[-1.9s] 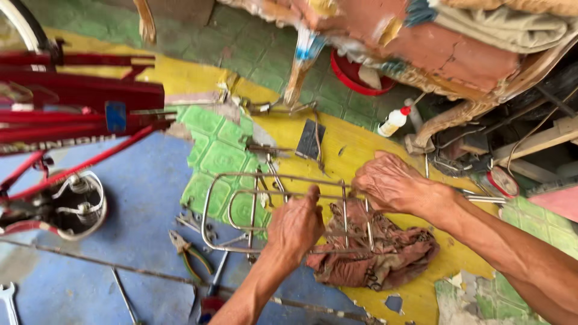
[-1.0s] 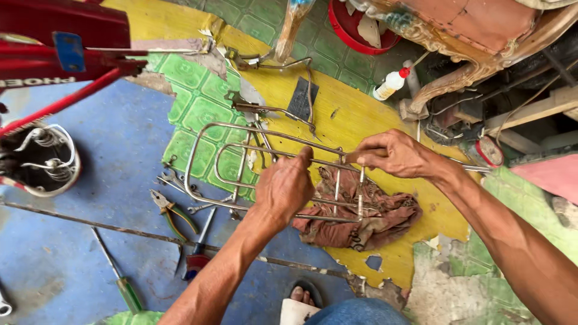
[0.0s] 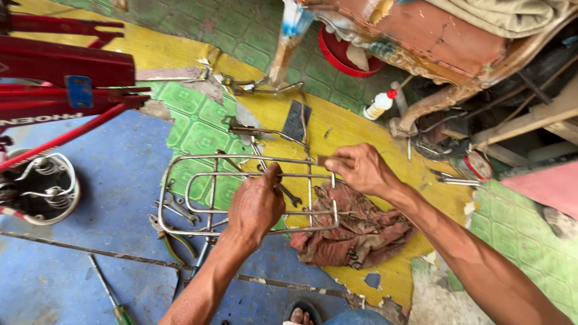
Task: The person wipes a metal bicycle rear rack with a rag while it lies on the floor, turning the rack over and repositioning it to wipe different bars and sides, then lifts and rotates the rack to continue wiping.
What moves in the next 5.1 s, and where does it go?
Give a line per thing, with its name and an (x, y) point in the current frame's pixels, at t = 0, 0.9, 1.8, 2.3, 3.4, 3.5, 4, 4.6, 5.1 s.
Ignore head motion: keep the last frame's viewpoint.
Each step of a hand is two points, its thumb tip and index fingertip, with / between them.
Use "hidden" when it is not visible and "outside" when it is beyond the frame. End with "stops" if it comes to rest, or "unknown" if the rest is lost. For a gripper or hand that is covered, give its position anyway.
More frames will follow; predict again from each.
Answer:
chrome wire bicycle rear rack: (248, 195) (251, 195) (258, 194) (256, 195) (257, 198) (257, 199) (265, 194) (275, 195) (277, 196)
small brown sandpaper piece: (322, 161) (347, 174) (328, 163) (360, 200) (334, 222) (341, 215) (340, 208) (355, 204) (353, 202)
left hand: (272, 188)/(279, 172) (277, 186)/(279, 173) (292, 193)/(290, 173) (284, 188)/(287, 172) (287, 194)/(287, 176) (286, 195)/(287, 176) (281, 184)/(271, 153) (263, 183)/(249, 159) (258, 171)/(252, 159)
right hand: (331, 165)/(331, 166) (354, 179)/(350, 170) (336, 165)/(332, 162) (362, 208)/(358, 198) (349, 228)/(338, 219) (348, 227)/(339, 216) (344, 217)/(345, 208) (358, 208)/(357, 200) (358, 206)/(355, 197)

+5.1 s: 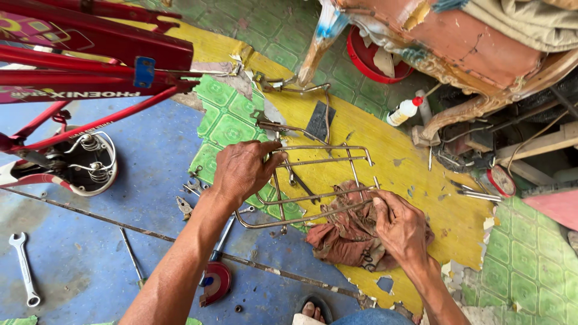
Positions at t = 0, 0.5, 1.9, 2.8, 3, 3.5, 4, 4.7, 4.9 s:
chrome wire bicycle rear rack: (300, 184) (304, 183) (301, 184) (311, 178) (312, 177) (313, 180) (309, 180) (312, 181) (315, 180)
small brown sandpaper piece: (372, 195) (305, 154) (281, 151) (295, 140) (298, 144) (301, 168) (298, 182) (293, 186) (300, 168)
left hand: (285, 158)/(278, 148) (268, 149)/(270, 137) (269, 141)/(264, 139) (284, 144)/(281, 140) (286, 141)/(283, 137) (292, 137)/(290, 138) (290, 137)/(287, 139) (289, 137)/(286, 139) (293, 143)/(290, 140)
right hand: (377, 200)/(375, 190) (307, 156)/(302, 151) (280, 159)/(274, 153) (299, 147)/(299, 144) (295, 151)/(297, 146) (315, 180)/(297, 176) (313, 188)/(292, 186) (312, 190)/(293, 189) (313, 181)/(298, 179)

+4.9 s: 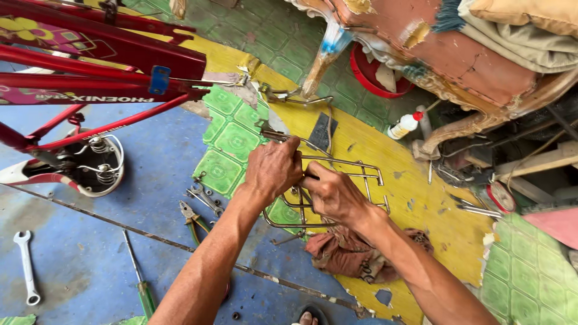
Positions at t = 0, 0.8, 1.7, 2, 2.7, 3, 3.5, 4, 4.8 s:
small brown sandpaper piece: (303, 179) (297, 184) (296, 186) (292, 189) (296, 179) (297, 175) (292, 186) (296, 178) (293, 183)
left hand: (298, 154)/(295, 151) (293, 152)/(290, 149) (291, 152)/(289, 148) (289, 150)/(283, 148) (290, 149)/(285, 149) (291, 149)/(285, 149) (289, 148)/(283, 147) stops
right hand: (316, 192)/(301, 189) (315, 192)/(304, 191) (309, 192)/(300, 189) (307, 192)/(296, 190) (312, 190)/(304, 189) (311, 188)/(305, 187) (308, 186)/(295, 187) (307, 181)/(296, 181) (300, 188)/(293, 187)

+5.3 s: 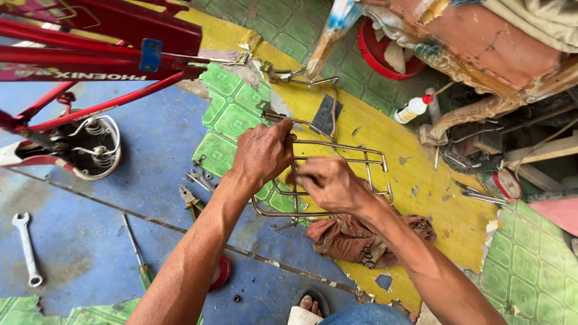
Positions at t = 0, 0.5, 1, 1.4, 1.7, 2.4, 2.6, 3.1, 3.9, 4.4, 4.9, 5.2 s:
chrome wire bicycle rear rack: (314, 179) (314, 180) (314, 181) (309, 183) (303, 184) (320, 184) (322, 187) (326, 187) (327, 194) stops
small brown sandpaper piece: (292, 179) (289, 185) (294, 175) (284, 189) (282, 191) (282, 183) (286, 173) (293, 170) (291, 180) (292, 181) (296, 174) (304, 176)
left hand: (290, 136)/(285, 134) (292, 137)/(289, 132) (291, 138)/(288, 136) (285, 139)/(280, 137) (277, 141)/(267, 142) (286, 141)/(273, 145) (290, 144)/(277, 147) (293, 145)/(279, 148) (293, 150)/(279, 152) (294, 150)/(281, 154) (295, 150)/(282, 154) (301, 150)/(291, 152)
right hand: (300, 181)/(295, 179) (298, 186)/(292, 185) (301, 178)/(294, 176) (294, 187)/(287, 185) (291, 190)/(283, 183) (284, 187)/(277, 187) (287, 179)/(282, 179) (293, 176)/(295, 171) (288, 185)/(292, 179) (291, 187)/(294, 181) (299, 186)/(299, 177) (306, 184)/(304, 176)

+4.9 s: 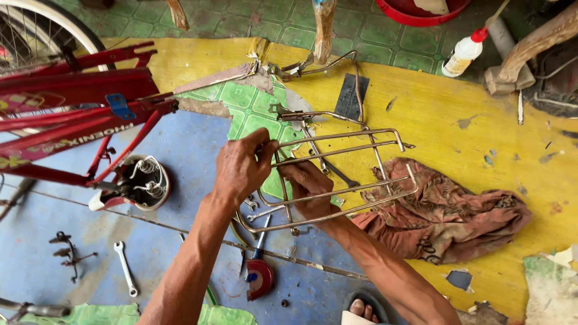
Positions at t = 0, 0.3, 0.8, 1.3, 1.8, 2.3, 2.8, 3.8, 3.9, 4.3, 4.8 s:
small brown sandpaper piece: (284, 167) (291, 167) (318, 200) (314, 177) (307, 159) (280, 187) (299, 213) (298, 177) (297, 175) (305, 185) (312, 201)
left hand: (274, 143)/(263, 150) (279, 141)/(271, 146) (286, 135)/(285, 133) (295, 134)/(295, 129) (294, 136)/(295, 131) (286, 134)/(285, 136) (287, 135)/(285, 135) (294, 143)/(292, 141) (295, 142)/(294, 138) (300, 144)/(302, 133) (297, 146)/(301, 138)
right hand: (292, 177)/(284, 169) (296, 175)/(289, 168) (319, 199)/(316, 193) (341, 186)/(315, 176) (321, 170)/(303, 169) (295, 192)/(278, 186) (322, 220)/(297, 214) (323, 191)/(293, 183) (321, 186)/(293, 180) (326, 190)/(306, 186) (320, 202)/(304, 199)

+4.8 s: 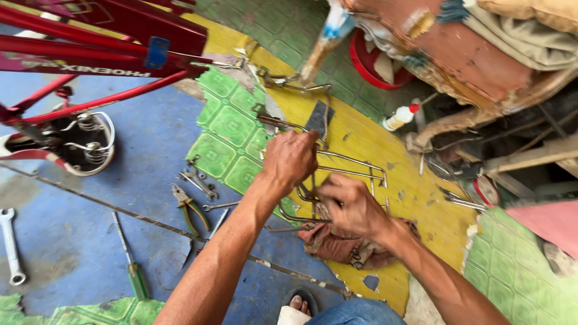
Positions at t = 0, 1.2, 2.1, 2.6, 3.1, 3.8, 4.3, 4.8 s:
chrome wire bicycle rear rack: (327, 186) (316, 189) (338, 195) (343, 201) (342, 198) (334, 193) (330, 197) (330, 196)
small brown sandpaper piece: (319, 196) (307, 168) (330, 160) (337, 169) (335, 164) (324, 164) stops
left hand: (310, 148)/(313, 142) (299, 141)/(290, 146) (324, 144)/(316, 155) (332, 149)/(326, 158) (329, 149)/(322, 157) (317, 147)/(313, 154) (313, 147)/(306, 155) (314, 148)/(308, 156)
right hand: (325, 198)/(313, 192) (313, 175)/(307, 167) (345, 170)/(333, 164) (354, 183)/(338, 181) (352, 171)/(338, 162) (340, 169)/(326, 163) (337, 173)/(324, 164) (332, 170)/(320, 166)

